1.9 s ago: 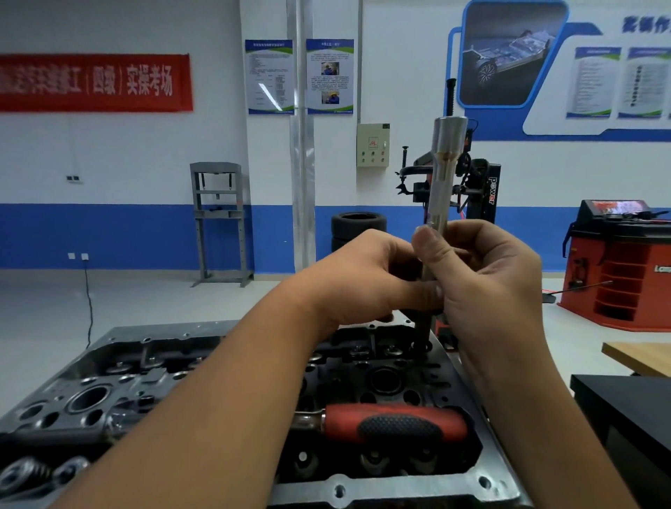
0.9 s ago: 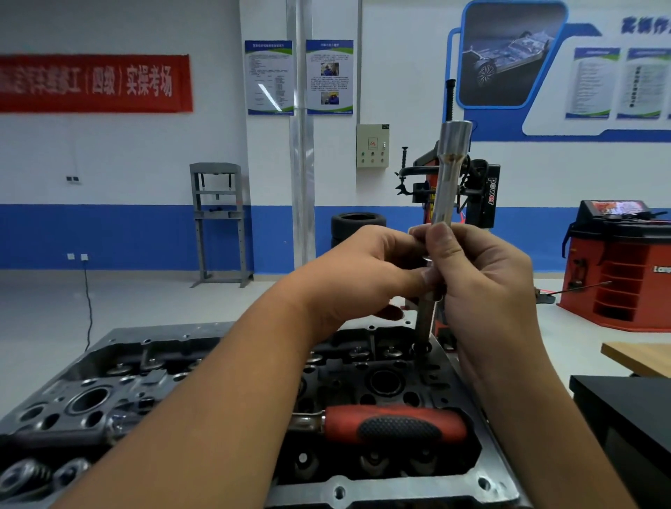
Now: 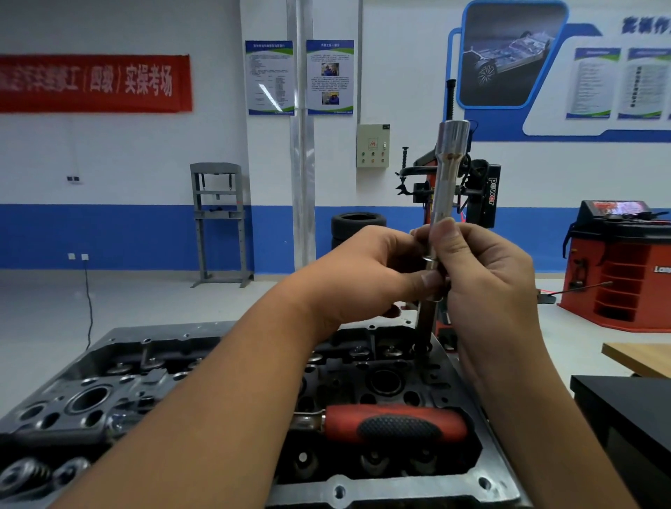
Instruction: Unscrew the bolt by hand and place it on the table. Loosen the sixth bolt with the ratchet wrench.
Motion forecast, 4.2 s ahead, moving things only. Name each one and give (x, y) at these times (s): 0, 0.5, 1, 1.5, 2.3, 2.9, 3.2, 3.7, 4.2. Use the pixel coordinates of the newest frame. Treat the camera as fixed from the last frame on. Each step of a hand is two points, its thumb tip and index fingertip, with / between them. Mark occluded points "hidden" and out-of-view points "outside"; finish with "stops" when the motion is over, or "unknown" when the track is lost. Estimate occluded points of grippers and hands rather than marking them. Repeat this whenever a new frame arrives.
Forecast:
steel socket extension bar: (439, 220) (442, 219) (445, 219) (438, 225) (430, 203) (494, 193) outside hidden hidden
long dark bolt: (421, 354) (422, 353) (420, 353) (421, 354) (423, 342) (415, 323) (450, 237) hidden hidden
left hand: (437, 277)/(437, 277) (439, 288)/(440, 273) (436, 283)/(452, 275) (434, 271)/(447, 279) (438, 267)/(443, 241) (423, 339)/(423, 313) (436, 211)/(447, 201) unknown
right hand: (442, 220)/(417, 237) (438, 222)/(419, 241) (434, 221)/(426, 238) (446, 220)/(413, 237) (436, 182)/(405, 211) (507, 164)/(477, 185) outside unknown

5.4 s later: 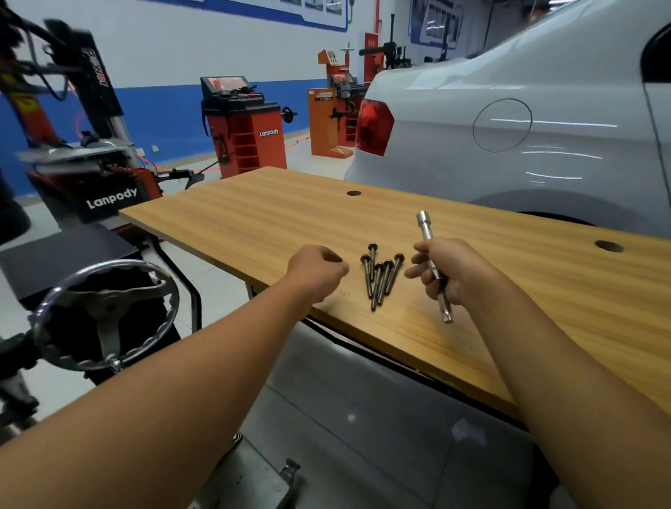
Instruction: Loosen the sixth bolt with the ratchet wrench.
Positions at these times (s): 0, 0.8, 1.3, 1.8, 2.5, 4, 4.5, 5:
steel socket extension bar: (434, 267) hidden hidden hidden hidden outside hidden hidden
right hand: (417, 246)/(410, 262) outside unknown

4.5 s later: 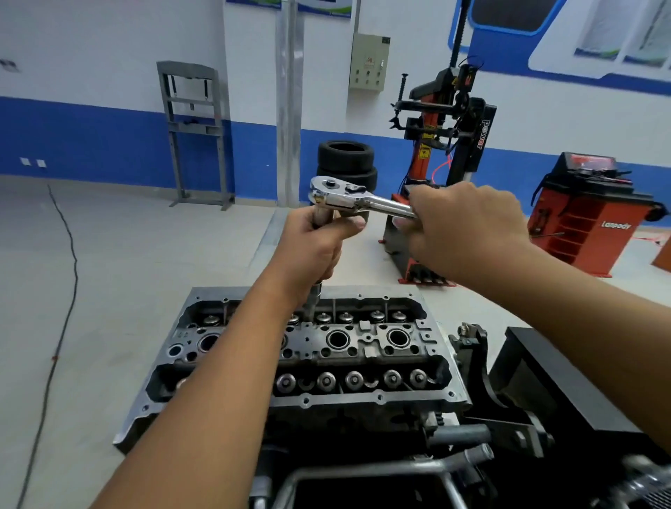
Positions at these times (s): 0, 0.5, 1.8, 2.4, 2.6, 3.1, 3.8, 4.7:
red-handled ratchet wrench: (440, 217) (430, 213) (378, 269) (386, 265) (424, 209) (428, 249) (405, 171) (422, 206)
left hand: (358, 226)/(350, 243) (345, 228)/(338, 238) (334, 227)/(340, 240) (331, 225)/(335, 217) (359, 234)/(359, 229) (350, 233)/(351, 233) (348, 234)/(320, 241) (353, 235)/(335, 244)
right hand: (404, 214)/(429, 214) (387, 204)/(399, 201) (344, 282)/(358, 265) (360, 287)/(369, 270) (393, 229)/(382, 218) (388, 251)/(386, 247) (382, 186)/(377, 185) (403, 213)/(394, 208)

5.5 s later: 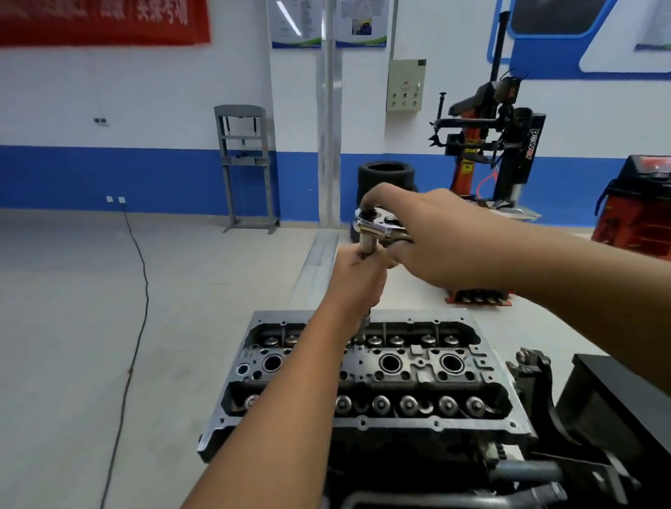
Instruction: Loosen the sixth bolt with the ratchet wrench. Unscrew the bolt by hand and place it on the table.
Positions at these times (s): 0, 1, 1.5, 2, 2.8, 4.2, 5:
steel socket extension bar: (364, 289) (349, 281) (360, 275) (361, 282) stops
red-handled ratchet wrench: (461, 257) (424, 385) (414, 388) stops
left hand: (386, 259)/(383, 270) (350, 272)/(356, 261) (358, 275)/(368, 268) (355, 288)/(367, 287) (366, 307)/(368, 297) (356, 298)/(371, 302) (360, 302)/(373, 303)
right hand: (393, 243)/(362, 208) (371, 390)/(337, 372) (331, 224)/(345, 227) (367, 210)/(345, 231) (363, 223)/(357, 241) (366, 215)/(345, 240) (365, 215)/(346, 241)

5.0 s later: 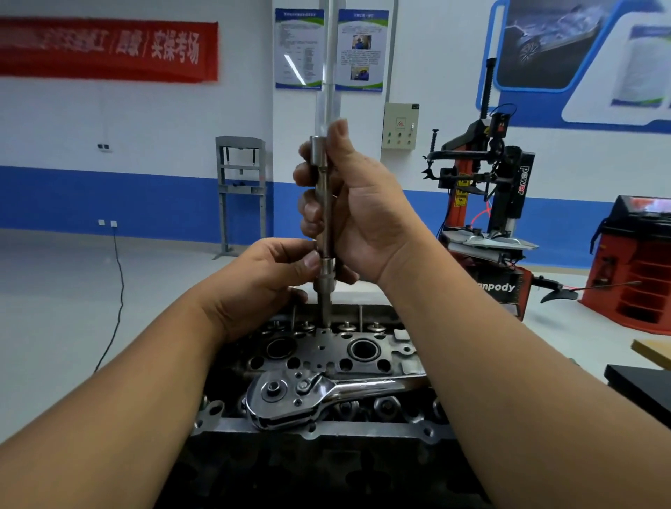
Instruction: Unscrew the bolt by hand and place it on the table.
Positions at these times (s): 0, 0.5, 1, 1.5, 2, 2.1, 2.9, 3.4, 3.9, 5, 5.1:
left hand: (324, 260)/(342, 264) (334, 268)/(338, 265) (328, 266)/(337, 266) (324, 258)/(340, 270) (329, 272)/(336, 263) (334, 275)/(335, 260) (338, 283)/(338, 264) (335, 285)/(337, 265) (335, 260)/(340, 269) (334, 267)/(330, 262) (329, 254)/(342, 263)
right hand: (330, 128)/(303, 164) (335, 124)/(307, 161) (322, 128)/(310, 165) (338, 126)/(299, 163) (335, 123)/(313, 161) (317, 132)/(314, 165) (318, 132)/(313, 166) (325, 129)/(315, 162) (338, 129)/(305, 163) (321, 125)/(318, 165) (332, 122)/(311, 166)

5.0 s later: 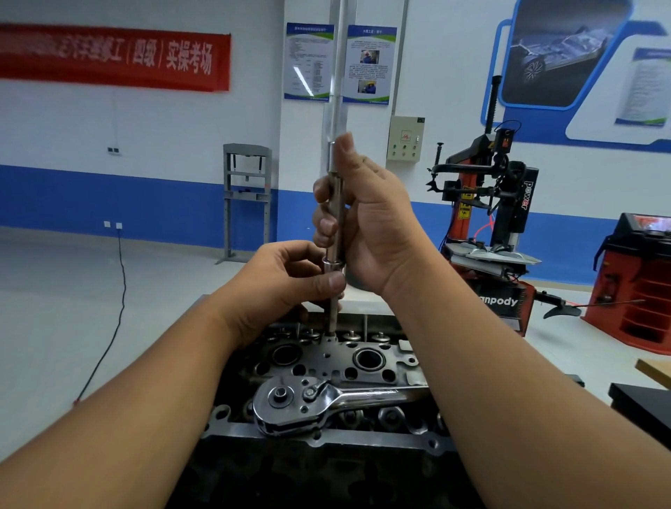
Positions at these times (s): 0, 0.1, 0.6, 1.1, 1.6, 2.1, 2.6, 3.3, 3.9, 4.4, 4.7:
left hand: (342, 276)/(338, 271) (338, 263)/(349, 273) (333, 257)/(349, 266) (336, 263)/(347, 271) (344, 271)/(341, 275) (337, 265)/(337, 268) (335, 261)/(350, 262) (342, 284)/(347, 270) (336, 264)/(354, 268) (340, 268)/(354, 271) (335, 260)/(354, 268)
right hand: (334, 139)/(330, 177) (345, 136)/(322, 178) (351, 138)/(319, 176) (353, 135)/(318, 174) (341, 135)/(322, 171) (336, 137)/(330, 173) (346, 131)/(325, 175) (337, 137)/(327, 170) (359, 131)/(328, 171) (361, 130)/(321, 169) (349, 133)/(325, 168)

